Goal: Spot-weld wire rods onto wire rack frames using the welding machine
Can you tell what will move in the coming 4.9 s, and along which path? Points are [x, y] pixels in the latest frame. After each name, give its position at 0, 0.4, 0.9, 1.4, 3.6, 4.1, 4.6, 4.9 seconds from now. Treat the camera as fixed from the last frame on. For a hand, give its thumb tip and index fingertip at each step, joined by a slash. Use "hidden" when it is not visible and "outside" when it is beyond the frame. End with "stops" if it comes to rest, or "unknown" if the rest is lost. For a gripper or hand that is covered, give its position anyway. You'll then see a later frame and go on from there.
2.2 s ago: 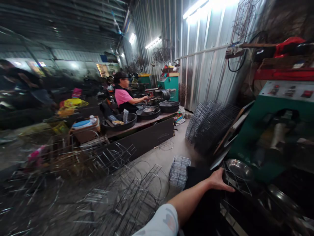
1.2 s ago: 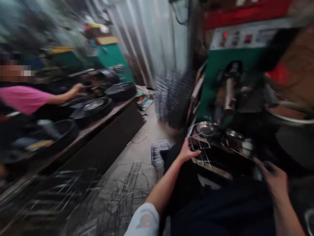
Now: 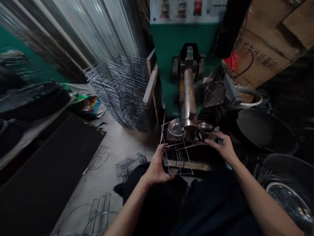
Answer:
wire rack frame: [183, 146] [183, 145] [184, 143] [183, 142] hidden [176, 143] [185, 154] [177, 153]
left hand: [175, 170]/[166, 144] [175, 169]/[167, 143] [176, 165]/[169, 140] [176, 163]/[170, 138] unknown
right hand: [204, 139]/[215, 145] [203, 138]/[214, 143] [205, 135]/[216, 140] [204, 133]/[213, 138] [265, 205]/[262, 199] outside [251, 136]/[262, 143] [259, 136]/[274, 145]

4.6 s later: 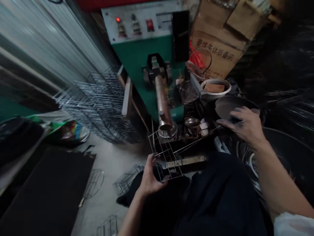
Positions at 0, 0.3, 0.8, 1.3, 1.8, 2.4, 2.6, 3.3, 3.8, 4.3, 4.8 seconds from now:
wire rack frame: [173, 152] [166, 153] [173, 153] [173, 150] [174, 146] [173, 149] [176, 167] [173, 169] [168, 155] [169, 150] [171, 146]
left hand: [166, 175]/[155, 154] [163, 175]/[152, 154] [169, 180]/[157, 156] [169, 174]/[157, 152] [168, 168]/[157, 147] [167, 175]/[156, 153] [154, 180]/[149, 162] [166, 189]/[161, 172] [161, 180]/[152, 153] [160, 164]/[149, 146] [162, 160]/[152, 140]
right hand: [216, 121]/[227, 124] [221, 119]/[234, 123] [197, 132]/[207, 136] [196, 129]/[205, 133] [194, 126]/[203, 130] [198, 129]/[204, 134] [204, 142]/[205, 144] [200, 155]/[199, 148] [190, 137]/[195, 140] unknown

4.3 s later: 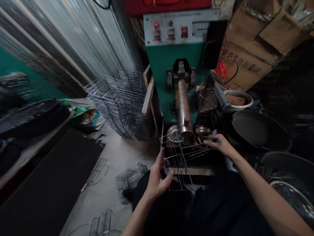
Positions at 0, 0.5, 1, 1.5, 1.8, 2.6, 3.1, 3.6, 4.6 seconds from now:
wire rack frame: [183, 156] [185, 153] [186, 154] [186, 151] [184, 151] [183, 146] [182, 159] [192, 220] [196, 216]
left hand: [172, 169]/[163, 147] [175, 165]/[167, 142] [176, 163]/[168, 140] [183, 183]/[169, 150] [184, 179]/[170, 150] [181, 169]/[169, 143] [182, 192]/[166, 161] outside/[149, 235] [176, 149]/[176, 152]

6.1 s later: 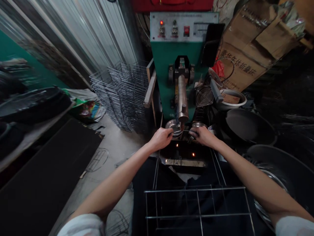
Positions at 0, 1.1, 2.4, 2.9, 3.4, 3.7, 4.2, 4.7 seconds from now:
wire rack frame: [192, 187] [196, 189] [183, 179] [176, 154] [168, 149] [167, 148] [164, 146] [164, 143]
left hand: [171, 134]/[172, 138] [172, 135]/[174, 136] [160, 176]/[163, 162] [171, 174]/[164, 155] [160, 172]/[156, 151] [159, 170]/[155, 149] [158, 167]/[154, 148] [158, 163]/[155, 148]
right hand: [190, 133]/[192, 138] [192, 132]/[192, 136] [257, 175]/[261, 182] unknown

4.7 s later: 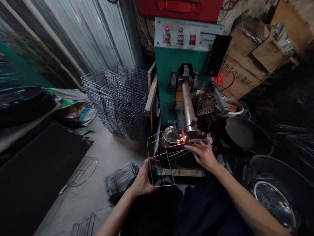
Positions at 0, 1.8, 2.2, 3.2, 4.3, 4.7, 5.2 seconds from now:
wire rack frame: [167, 156] [173, 148] [167, 152] [175, 152] [162, 144] [159, 144] [159, 140]
left hand: [159, 180]/[156, 162] [165, 191]/[150, 158] [163, 191]/[148, 159] [168, 190]/[151, 152] [148, 201]/[134, 145] [146, 196]/[130, 146] [143, 195]/[125, 147]
right hand: [191, 149]/[185, 147] [268, 185]/[266, 188] [223, 175]/[221, 177] [265, 186]/[266, 189] [194, 156]/[186, 153] [195, 154]/[185, 151] [196, 151]/[184, 148]

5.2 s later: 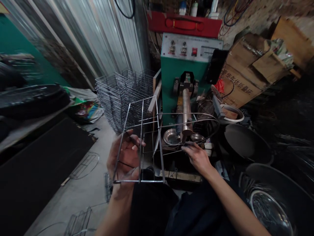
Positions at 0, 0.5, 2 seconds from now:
wire rack frame: [157, 136] [154, 135] [157, 127]
left hand: [139, 171]/[129, 136] [138, 160]/[130, 128] [138, 147]/[132, 122]
right hand: [191, 152]/[181, 148] [188, 151]/[180, 148] [194, 144]/[188, 142]

